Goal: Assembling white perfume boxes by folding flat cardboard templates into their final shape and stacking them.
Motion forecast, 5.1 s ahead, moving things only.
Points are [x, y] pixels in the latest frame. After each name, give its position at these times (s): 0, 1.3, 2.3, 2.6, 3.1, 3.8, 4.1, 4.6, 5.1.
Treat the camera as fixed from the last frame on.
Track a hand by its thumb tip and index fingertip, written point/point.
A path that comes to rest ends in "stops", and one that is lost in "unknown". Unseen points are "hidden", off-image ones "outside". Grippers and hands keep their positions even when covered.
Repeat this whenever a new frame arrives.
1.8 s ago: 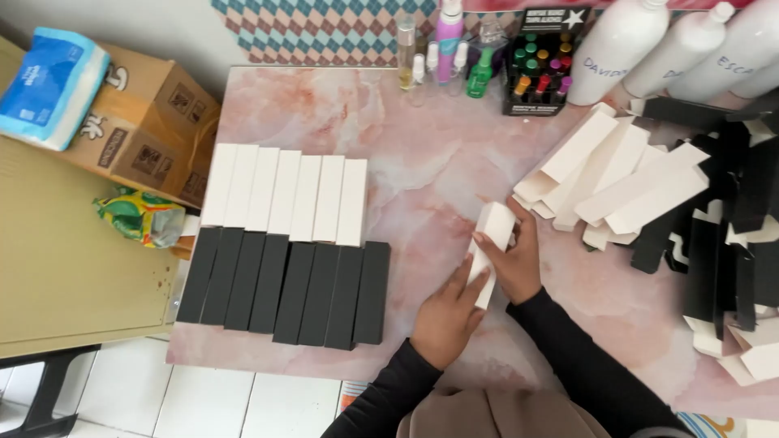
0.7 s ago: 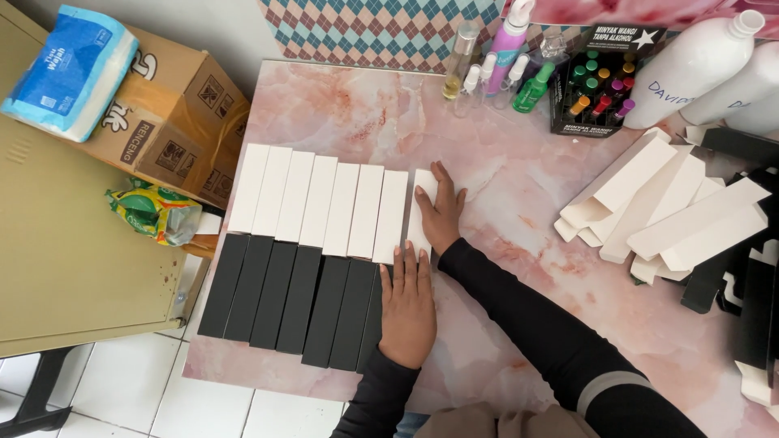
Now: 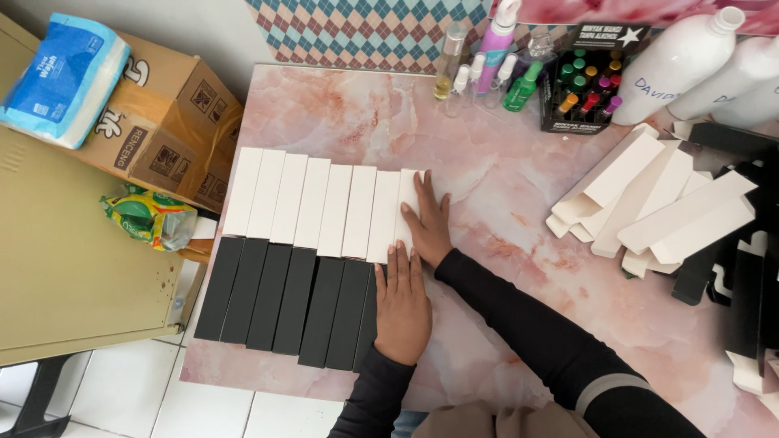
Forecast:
black perfume box: hidden [423, 355] [407, 311] [408, 310] [408, 311] [410, 318] stops
black perfume box: [369, 320] [369, 320] [373, 313] [372, 313] [374, 313] [385, 312] stops
left hand: [416, 288]/[416, 251] [492, 330]/[507, 301] [421, 315]/[417, 275] [422, 310]/[419, 273] [424, 304]/[423, 266] [454, 310]/[465, 281] [510, 328]/[521, 314] [603, 346]/[634, 329] [674, 270]/[698, 242]
right hand: [404, 204]/[418, 172] [523, 345]/[501, 342] [429, 338]/[423, 299] [431, 342]/[420, 301] [427, 341]/[421, 299] [448, 330]/[439, 302] [479, 335]/[470, 332] [577, 339]/[570, 328] [696, 284]/[735, 256]

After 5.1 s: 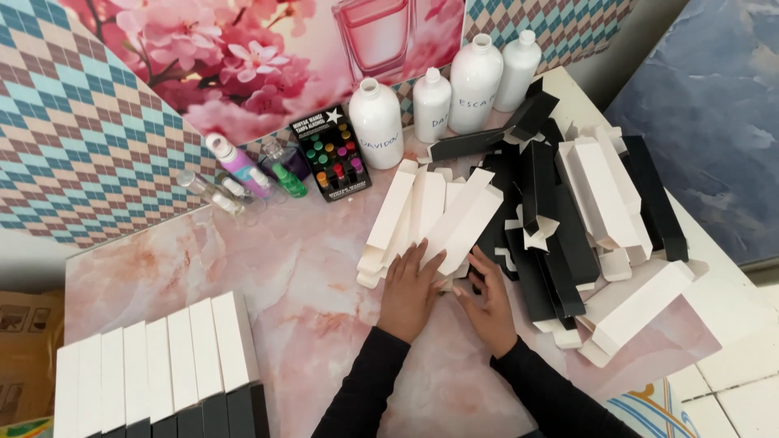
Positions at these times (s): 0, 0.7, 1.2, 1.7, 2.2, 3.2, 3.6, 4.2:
white cardboard box template: [470, 230] [437, 311] [370, 363] [352, 365] [352, 371] [349, 365] [351, 369] [354, 372]
white cardboard box template: [453, 218] [431, 220] stops
left hand: [442, 282]/[443, 253] [419, 379]/[435, 371] [356, 379]/[336, 345] [325, 381]/[314, 348] [336, 386]/[307, 348] [339, 385]/[308, 365] [326, 382]/[314, 377] [330, 383]/[325, 378]
right hand: [456, 289]/[469, 252] [449, 307]/[470, 262] [358, 376]/[367, 324] [346, 378]/[345, 345] [343, 354]/[345, 319] [340, 368]/[337, 342] [345, 369]/[330, 352] [343, 366]/[328, 359]

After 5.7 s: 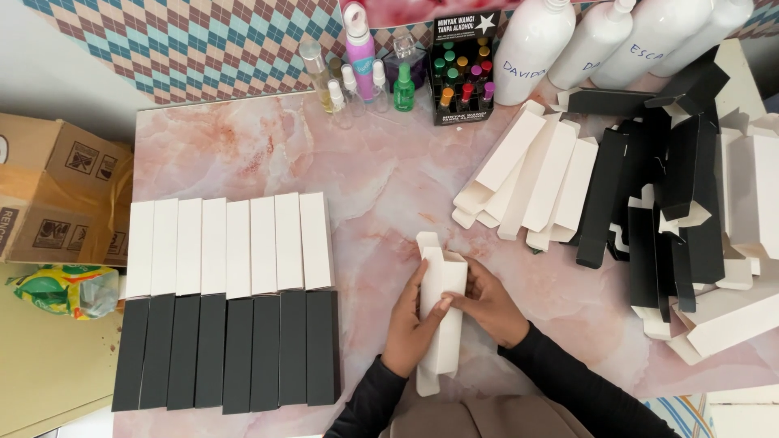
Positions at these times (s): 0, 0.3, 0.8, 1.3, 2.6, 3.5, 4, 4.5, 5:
left hand: [446, 299]/[424, 260] [445, 298]/[428, 265] [443, 295]/[433, 262] [445, 295]/[434, 262] [430, 290]/[421, 260] [446, 298]/[430, 261] [444, 297]/[437, 266] [445, 294]/[437, 265] [445, 306]/[423, 266]
right hand: [442, 295]/[444, 256] [441, 286]/[449, 253] [450, 254]/[454, 252] [458, 280]/[465, 281] [429, 252]/[434, 252] [445, 342]/[453, 346] [451, 254]/[456, 255] [469, 338]/[477, 347] [464, 320]/[465, 292]

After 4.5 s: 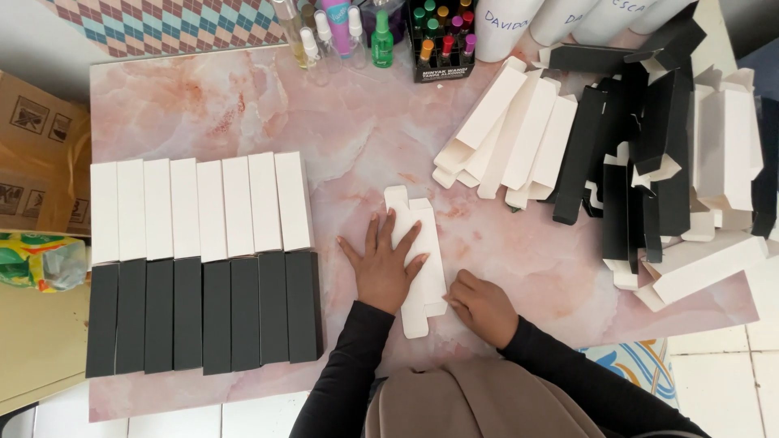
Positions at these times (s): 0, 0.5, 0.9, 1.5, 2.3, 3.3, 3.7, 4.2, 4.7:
white cardboard box template: [420, 260] [422, 269] [422, 265] [433, 269] [416, 272] [448, 278] [454, 287] [461, 292] [448, 285]
left hand: [426, 253]/[418, 225] [426, 264]/[404, 225] [427, 283]/[386, 241] [456, 306]/[409, 235] [379, 253]/[410, 236] [444, 295]/[426, 269] [442, 302]/[444, 283] [443, 308]/[446, 290] [445, 311]/[442, 291]
right hand: [450, 296]/[458, 304] [445, 278]/[446, 251] [446, 272]/[445, 236] [458, 291]/[460, 280] [428, 311]/[432, 264] [466, 297]/[466, 266] [468, 309]/[459, 283] [464, 317]/[477, 300] [454, 316]/[444, 266]

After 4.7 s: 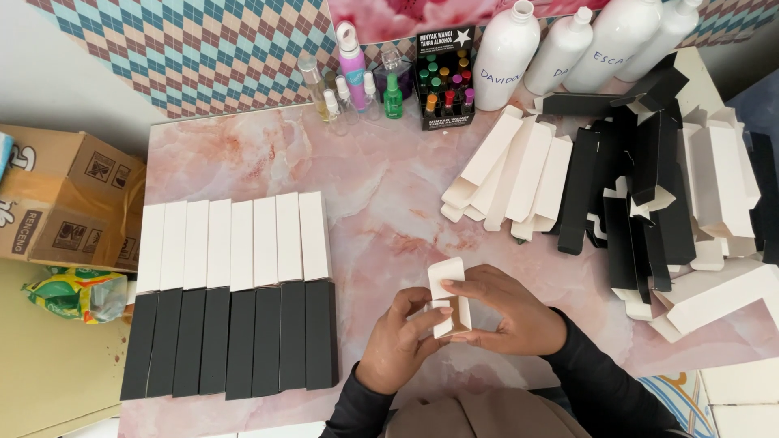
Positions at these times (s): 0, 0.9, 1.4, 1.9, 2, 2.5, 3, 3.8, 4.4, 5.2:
white cardboard box template: [450, 304] [446, 302] [447, 301] [455, 291] [453, 259] [424, 279] [450, 288] [441, 293] stops
left hand: [450, 332]/[444, 309] [453, 328]/[439, 311] [454, 329]/[443, 310] [447, 316]/[443, 298] [443, 308]/[428, 288] [442, 305]/[416, 267] [448, 311]/[441, 279] [449, 313]/[431, 295] [450, 312]/[428, 283] [444, 306]/[437, 297]
right hand: [456, 334]/[444, 285] [466, 317]/[454, 312] [471, 315]/[458, 312] [466, 313]/[471, 309] [493, 283]/[504, 282] [451, 325]/[457, 284] [464, 310]/[448, 293] [465, 317]/[437, 307] [462, 322]/[444, 298] [452, 308]/[445, 300]

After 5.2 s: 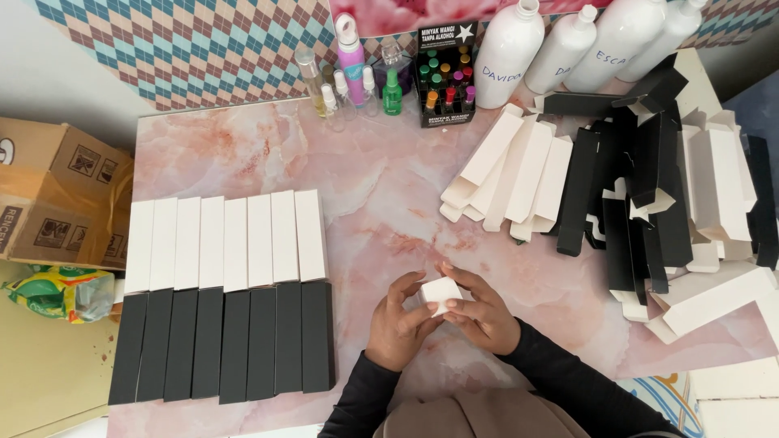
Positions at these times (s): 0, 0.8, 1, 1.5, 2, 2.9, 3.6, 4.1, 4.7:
white cardboard box template: [441, 296] [455, 326] [455, 320] [441, 301] [443, 302] [444, 297] [451, 300] [448, 297] [454, 301]
left hand: [443, 308]/[437, 301] [449, 320]/[425, 265] [440, 301]/[426, 260] [461, 358]/[421, 285] [459, 357]/[441, 293] [463, 350]/[426, 287] [467, 354]/[433, 288] [459, 356]/[436, 290] [466, 358]/[437, 293]
right hand: [452, 311]/[446, 304] [445, 273]/[456, 280] [435, 267]/[445, 271] [432, 278]/[438, 239] [428, 249]/[447, 248] [431, 245]/[447, 237] [438, 300]/[437, 247] [457, 239]/[462, 234] [442, 262]/[455, 249]

